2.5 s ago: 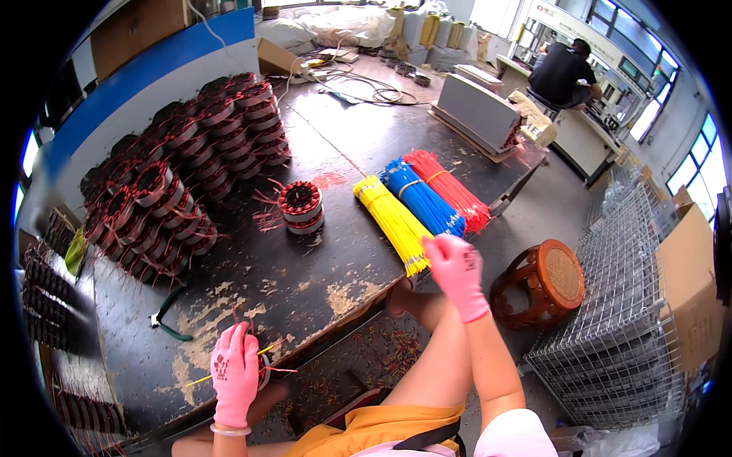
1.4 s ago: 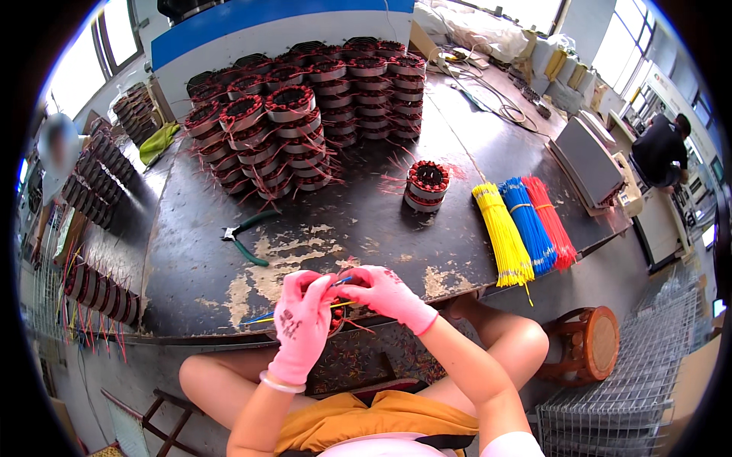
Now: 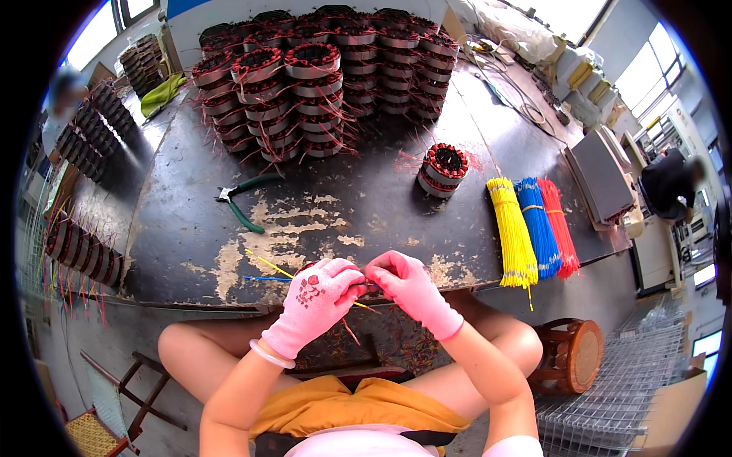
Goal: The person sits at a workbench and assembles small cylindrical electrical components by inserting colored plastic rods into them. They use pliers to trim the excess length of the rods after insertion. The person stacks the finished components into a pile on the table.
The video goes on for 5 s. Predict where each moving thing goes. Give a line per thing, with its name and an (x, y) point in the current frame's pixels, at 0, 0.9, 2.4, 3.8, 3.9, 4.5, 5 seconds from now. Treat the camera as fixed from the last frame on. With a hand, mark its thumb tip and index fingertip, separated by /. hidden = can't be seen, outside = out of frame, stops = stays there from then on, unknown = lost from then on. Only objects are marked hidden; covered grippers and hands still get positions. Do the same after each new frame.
right hand: (370, 273)/(370, 264) (374, 292)/(372, 279) (371, 284)/(375, 268) (376, 292)/(369, 271) (374, 290)/(369, 268) (371, 288)/(369, 298) (379, 291)/(376, 280)

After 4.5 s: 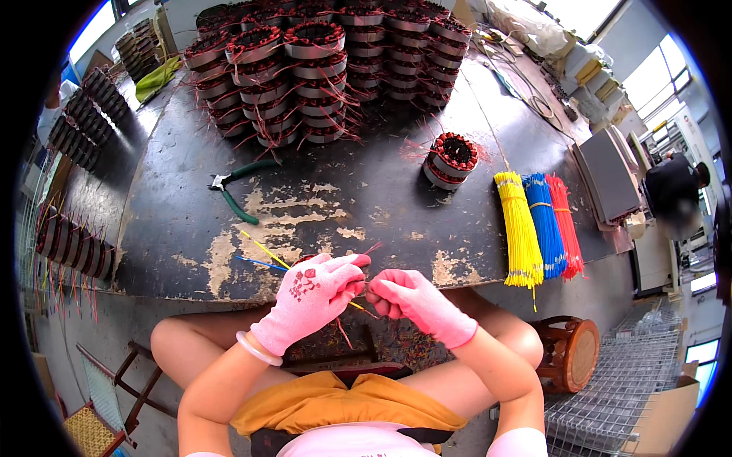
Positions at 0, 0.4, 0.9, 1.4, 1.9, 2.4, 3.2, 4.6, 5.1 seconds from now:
cylindrical stator with red windings: (316, 280) (315, 280) (317, 281) (323, 296) (325, 286) (321, 281) (375, 307) (330, 291) (330, 288)
thin blue plastic rod: (267, 264) (267, 264) (268, 265) (253, 269) (266, 266) (261, 265) (390, 294) (265, 258) (271, 253)
thin red plastic rod: hidden hidden hidden hidden hidden (571, 260) hidden (262, 292) (261, 285)
left hand: (350, 288)/(357, 279) (352, 286)/(359, 277) (355, 286)/(357, 278) (338, 263)/(343, 245) (326, 267)/(339, 251) (322, 265)/(333, 251) (400, 294)/(395, 261) (336, 270)/(344, 255) (347, 271)/(349, 262)
right hand: (374, 285)/(371, 294) (382, 289)/(379, 277) (378, 290)/(380, 280) (353, 275)/(359, 270) (523, 241)/(521, 241) (580, 266)/(576, 283) (556, 272)/(561, 273) (366, 272)/(366, 264) (370, 266)/(364, 255)

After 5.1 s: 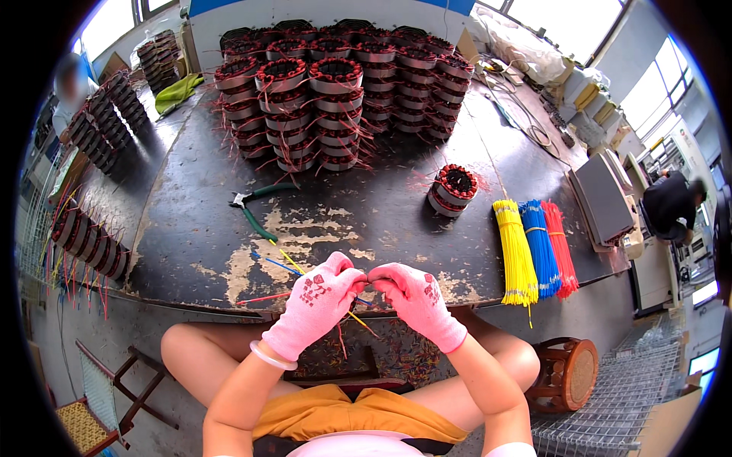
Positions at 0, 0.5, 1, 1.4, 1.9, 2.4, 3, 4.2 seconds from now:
right hand: (378, 283)/(373, 273) (374, 279)/(372, 276) (383, 294)/(373, 267) (377, 292)/(371, 274) (383, 299)/(379, 281) (381, 288)/(382, 270) (377, 288)/(383, 289) (375, 304)/(377, 289)

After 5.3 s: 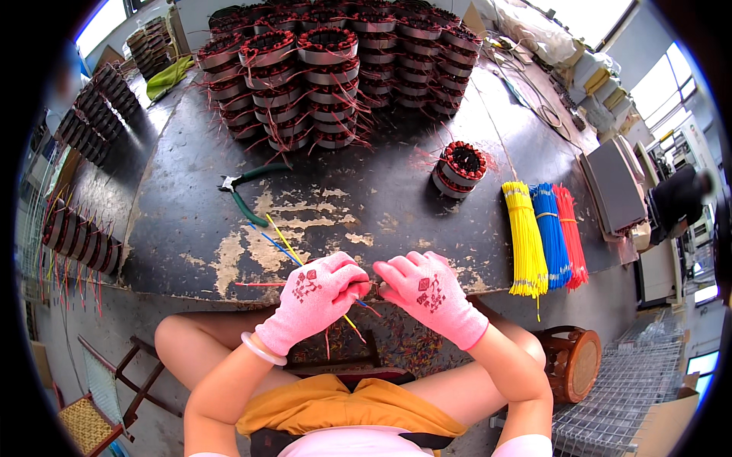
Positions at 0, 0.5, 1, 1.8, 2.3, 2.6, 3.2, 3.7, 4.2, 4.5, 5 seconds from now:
cylindrical stator with red windings: (328, 297) (328, 296) (328, 299) (321, 284) (340, 285) (345, 285) (335, 285) (318, 262) (321, 262) (319, 262) (314, 259)
thin blue plastic rod: (284, 251) (283, 251) (284, 252) (271, 245) (280, 246) (284, 247) (278, 254) (304, 248) stops
thin red plastic rod: (272, 286) (273, 285) (272, 285) (346, 273) (312, 284) (294, 290) (260, 300) (341, 246) (343, 247) (342, 246) (333, 237)
green-handled cutting pliers: (242, 187) (242, 187) (242, 187) (242, 187) (242, 187) (254, 189) (403, 223) (395, 285) (393, 280) (389, 278) (401, 277)
left hand: (355, 287)/(361, 281) (356, 288)/(361, 280) (357, 284)/(359, 280) (320, 332)/(344, 265) (346, 309)/(358, 256) (351, 312)/(358, 255) (351, 313)/(351, 253) (329, 295)/(335, 234) (330, 295)/(337, 234) (331, 295)/(337, 234) (326, 294)/(322, 228)
right hand: (382, 289)/(385, 277) (387, 282)/(384, 274) (396, 274)/(405, 267) (358, 262)/(363, 261) (260, 214)/(275, 168) (265, 221)/(285, 174) (425, 231)/(394, 237) (400, 299)/(385, 301) (395, 290)/(384, 299) (393, 285)/(383, 300) (402, 280)/(387, 297)

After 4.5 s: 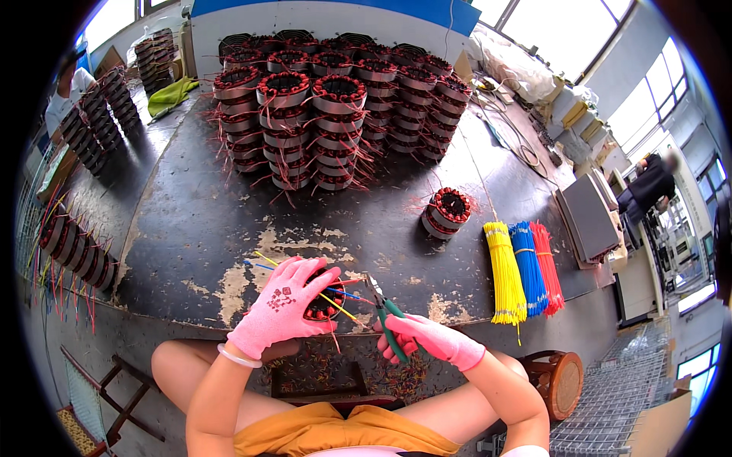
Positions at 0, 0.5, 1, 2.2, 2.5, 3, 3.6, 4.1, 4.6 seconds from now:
cylindrical stator with red windings: (320, 296) (316, 293) (316, 293) (313, 292) (313, 293) (304, 281) (306, 283) (220, 281) (176, 284)
thin blue plastic rod: (309, 283) (309, 284) (307, 283) (317, 276) (316, 277) (303, 259) (306, 262) (222, 262) (175, 263)
thin red plastic rod: (342, 282) (333, 274) (332, 271) (317, 266) (317, 268) (300, 328) (301, 331) (211, 292) (168, 279)
green-handled cutting pliers: (385, 311) (395, 310) (382, 311) (381, 308) (382, 307) (382, 311) (375, 302) (317, 258) (236, 228)
left hand: (331, 327)/(338, 271) (326, 325)/(323, 265) (324, 325)/(320, 262) (325, 320)/(305, 261) (325, 321)/(306, 261) (324, 305)/(283, 265) (320, 308)/(285, 262) (234, 305)/(206, 258) (187, 301)/(158, 261)
right hand: (388, 317)/(378, 331) (396, 313)/(381, 328) (384, 315)/(370, 330) (382, 314)/(370, 327) (384, 311)/(373, 326) (389, 312)/(369, 330) (377, 299)/(364, 320) (313, 281)/(335, 251) (289, 329)/(280, 283)

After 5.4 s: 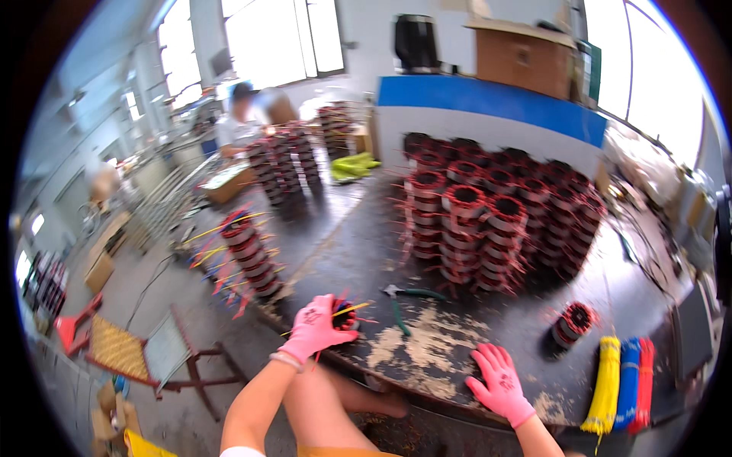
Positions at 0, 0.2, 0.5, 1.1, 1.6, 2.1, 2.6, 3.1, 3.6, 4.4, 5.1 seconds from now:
cylindrical stator with red windings: (341, 318) (300, 308) (217, 200) (231, 216) (232, 221) (227, 222) (238, 214) (237, 204) (228, 194) (235, 178) (236, 172)
stack of stators with colored rods: (252, 257) (252, 257) (252, 257) (252, 257) (252, 257) (247, 260) (256, 250) (254, 236) (245, 225) (252, 208) (253, 201)
left hand: (350, 337)/(331, 304) (314, 333)/(294, 280) (235, 223)/(217, 186) (238, 231)/(229, 199) (241, 235)/(226, 208) (274, 282)/(250, 283) (273, 275)/(240, 274) (265, 262)/(243, 256) (251, 247)/(235, 241) (251, 232)/(238, 222) (253, 223)/(241, 212)
right hand: (465, 383)/(474, 353) (465, 383)/(473, 354) (467, 381)/(474, 353) (468, 381)/(475, 354) (469, 380)/(476, 354) (468, 380)/(474, 354) (475, 376)/(477, 354) (341, 353)/(332, 333) (286, 330)/(286, 296) stops

